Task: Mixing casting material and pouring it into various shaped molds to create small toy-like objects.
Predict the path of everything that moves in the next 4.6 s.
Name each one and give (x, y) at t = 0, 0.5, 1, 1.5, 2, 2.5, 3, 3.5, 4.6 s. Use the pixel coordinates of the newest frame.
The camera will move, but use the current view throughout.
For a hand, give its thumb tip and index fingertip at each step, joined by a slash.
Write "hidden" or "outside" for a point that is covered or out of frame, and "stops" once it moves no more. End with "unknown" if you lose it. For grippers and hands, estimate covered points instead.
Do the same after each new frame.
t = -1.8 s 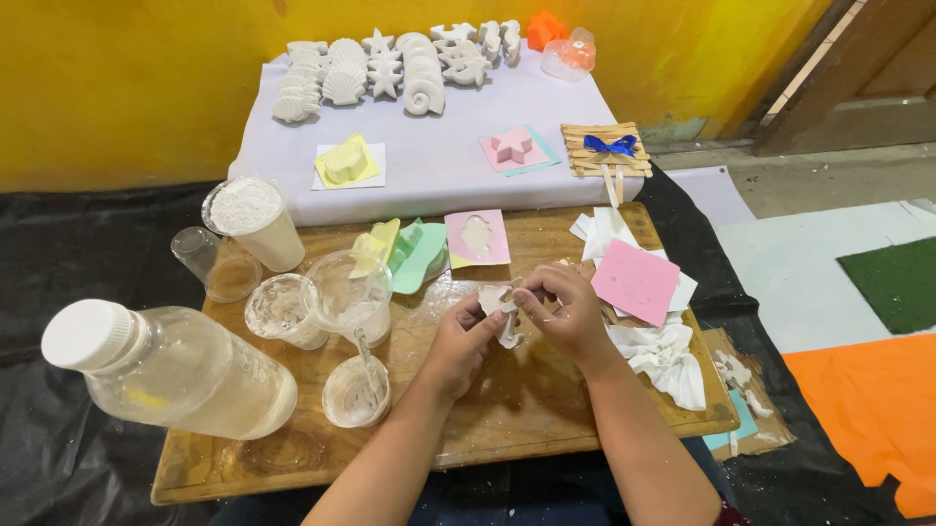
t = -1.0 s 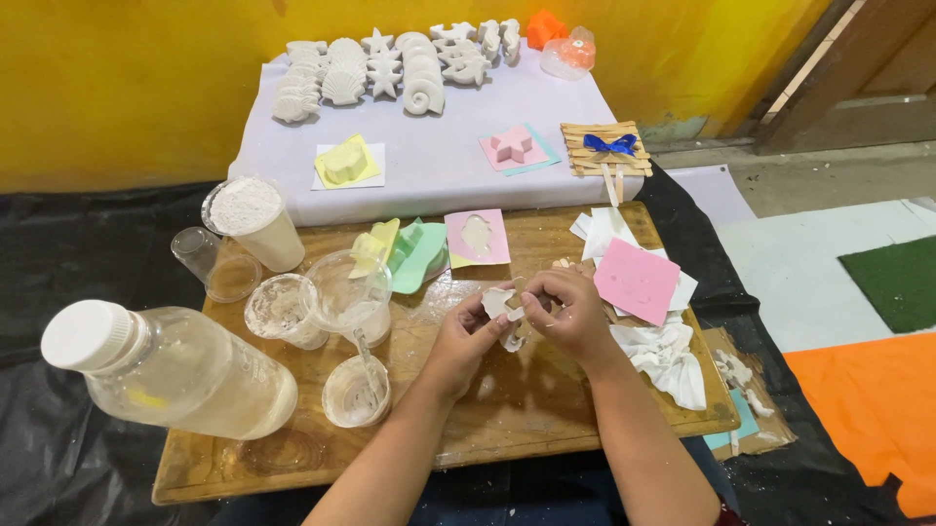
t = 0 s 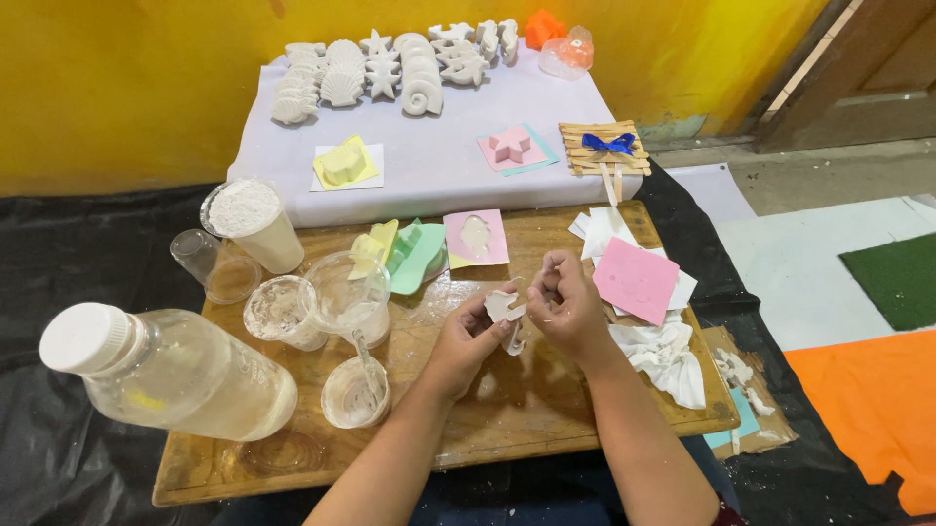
white plaster seahorse figure: (506, 314) (497, 308) (483, 296) (474, 290) (478, 292) (475, 294) (479, 293) (472, 291) (464, 284)
small clear plastic spoon: (521, 311) (520, 311) (505, 287) (503, 287) (510, 305) (513, 309) (514, 308) (520, 307) (503, 285)
left hand: (516, 323)/(517, 291) (508, 314)/(507, 281) (492, 313)/(476, 274) (479, 306)/(463, 269) (486, 303)/(474, 268) (482, 301)/(470, 265) (488, 306)/(474, 269) (477, 298)/(462, 265) (466, 302)/(450, 272)
right hand: (533, 294)/(544, 275) (533, 292)/(544, 284) (511, 292)/(512, 286) (512, 295)/(512, 289) (516, 307)/(494, 282) (519, 310)/(478, 287) (522, 309)/(481, 281) (521, 305)/(487, 291) (512, 288)/(512, 285)

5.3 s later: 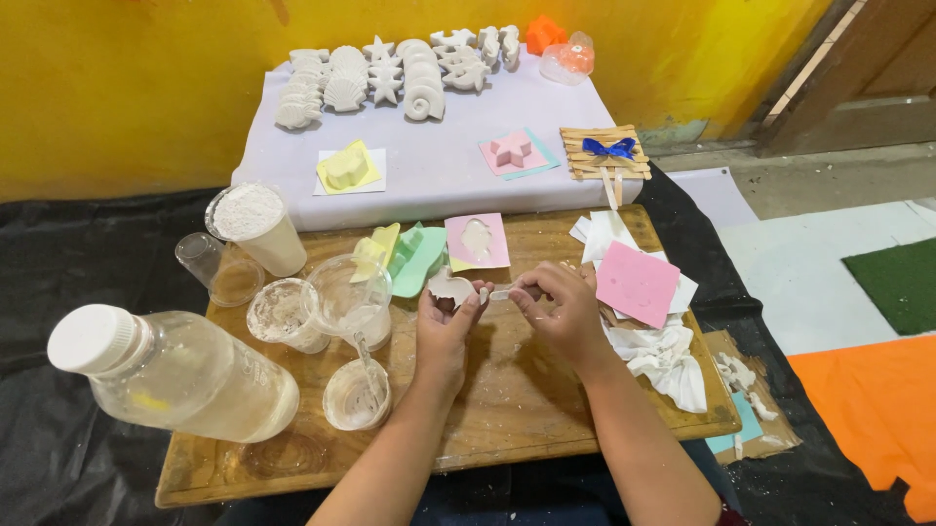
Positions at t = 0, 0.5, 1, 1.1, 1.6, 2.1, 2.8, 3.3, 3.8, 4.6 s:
left hand: (476, 299)/(452, 276) (480, 301)/(473, 280) (483, 299)/(478, 279) (486, 300)/(481, 286) (487, 301)/(484, 282) (486, 300)/(484, 281) (486, 301)/(484, 281) (485, 301)/(484, 279) (488, 302)/(485, 278) (479, 298)/(472, 280)

